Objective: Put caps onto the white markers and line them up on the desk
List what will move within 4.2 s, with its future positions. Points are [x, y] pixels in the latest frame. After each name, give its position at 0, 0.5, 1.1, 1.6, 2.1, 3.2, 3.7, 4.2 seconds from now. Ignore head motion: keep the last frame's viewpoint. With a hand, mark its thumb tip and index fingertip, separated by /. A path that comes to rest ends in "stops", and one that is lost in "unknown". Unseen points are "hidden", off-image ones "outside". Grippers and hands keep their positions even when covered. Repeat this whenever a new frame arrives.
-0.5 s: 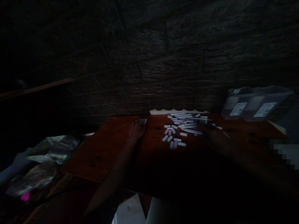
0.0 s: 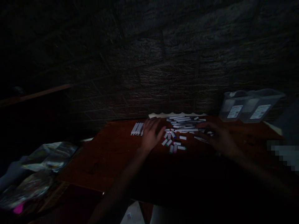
white marker: [188, 130] [180, 129] [148, 126] [145, 127] stops
white marker: hidden hidden hidden hidden hidden [178, 132] [157, 128] [151, 128]
left hand: [164, 127]/[162, 119] [174, 135]/[175, 130] [148, 127]/[146, 129] [146, 128]/[144, 127] [146, 127]/[144, 128] [172, 130]/[174, 138] [158, 125]/[157, 128] [153, 130]/[149, 132]
right hand: [197, 131]/[196, 127] [193, 135]/[195, 122] [197, 135]/[195, 133] [204, 138]/[201, 138] [199, 134]/[197, 131] [189, 143]/[181, 139] [198, 133]/[194, 129] [201, 134]/[197, 130]

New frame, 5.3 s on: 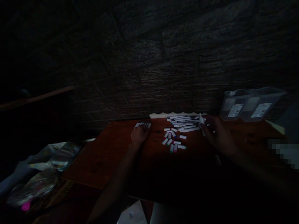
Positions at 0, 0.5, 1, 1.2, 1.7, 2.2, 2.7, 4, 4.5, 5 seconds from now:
white marker: [202, 121] [201, 126] [197, 119] [196, 120] [198, 119] [197, 120] [196, 120] [194, 124] stops
left hand: [149, 128]/[146, 131] [150, 127]/[148, 128] [148, 128]/[146, 130] [149, 128]/[146, 129] [134, 125]/[135, 126] [149, 128]/[138, 123] [148, 129]/[139, 123] [134, 129]/[133, 129] [134, 127]/[134, 126] [145, 125]/[138, 123]
right hand: [202, 126]/[201, 118] [204, 126]/[203, 118] [199, 128]/[198, 125] [199, 129]/[197, 126] [201, 128]/[199, 126] [199, 128]/[199, 127] [198, 130]/[197, 129] [197, 132]/[196, 131] stops

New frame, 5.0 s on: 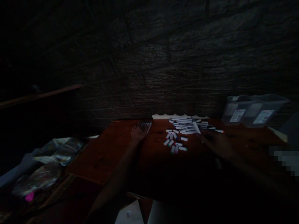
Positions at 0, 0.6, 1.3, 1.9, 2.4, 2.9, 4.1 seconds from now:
white marker: [196, 127] [196, 127] [190, 125] [178, 133] [156, 131] [156, 129] [151, 127]
white marker: hidden hidden hidden hidden [190, 133] [191, 136] [198, 146]
left hand: [147, 126]/[140, 124] [149, 127]/[139, 124] [159, 124]/[160, 121] [178, 130]/[177, 134] [157, 128]/[154, 130] [157, 131]/[155, 132] [151, 129]/[149, 130]
right hand: [198, 135]/[196, 135] [198, 135]/[197, 135] [194, 136]/[193, 135] [186, 141]/[184, 140] [198, 138]/[196, 132] [197, 139]/[194, 133] [197, 139]/[196, 140]

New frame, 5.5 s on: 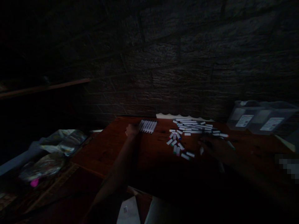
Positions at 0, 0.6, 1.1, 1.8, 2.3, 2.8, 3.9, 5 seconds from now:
white marker: [202, 148] [200, 144] [195, 134] [160, 126] [159, 126] [157, 126] stops
left hand: [140, 125]/[139, 126] [167, 126]/[167, 125] [182, 136]/[183, 131] [159, 128]/[157, 129] [158, 129]/[156, 130] [156, 126]/[153, 124] [159, 128]/[149, 121] [156, 126]/[146, 121]
right hand: [200, 142]/[199, 142] [201, 139]/[199, 138] [200, 134]/[200, 135] [201, 135]/[200, 136] [201, 136]/[200, 139] stops

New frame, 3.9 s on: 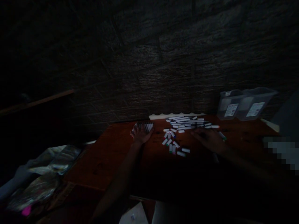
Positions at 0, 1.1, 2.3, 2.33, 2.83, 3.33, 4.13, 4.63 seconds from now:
left hand: [153, 129]/[142, 125] [150, 128]/[140, 125] [144, 128]/[137, 125] [144, 128]/[137, 125] [135, 131]/[133, 130] [132, 132]/[131, 132] [138, 129]/[136, 127] [140, 129]/[136, 126]

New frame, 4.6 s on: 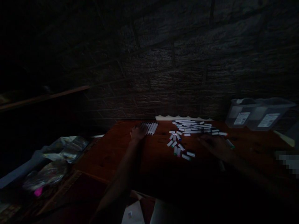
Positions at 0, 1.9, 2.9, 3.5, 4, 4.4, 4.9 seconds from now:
left hand: [146, 128]/[142, 125] [149, 128]/[143, 124] [152, 127]/[149, 123] [156, 130]/[155, 130] stops

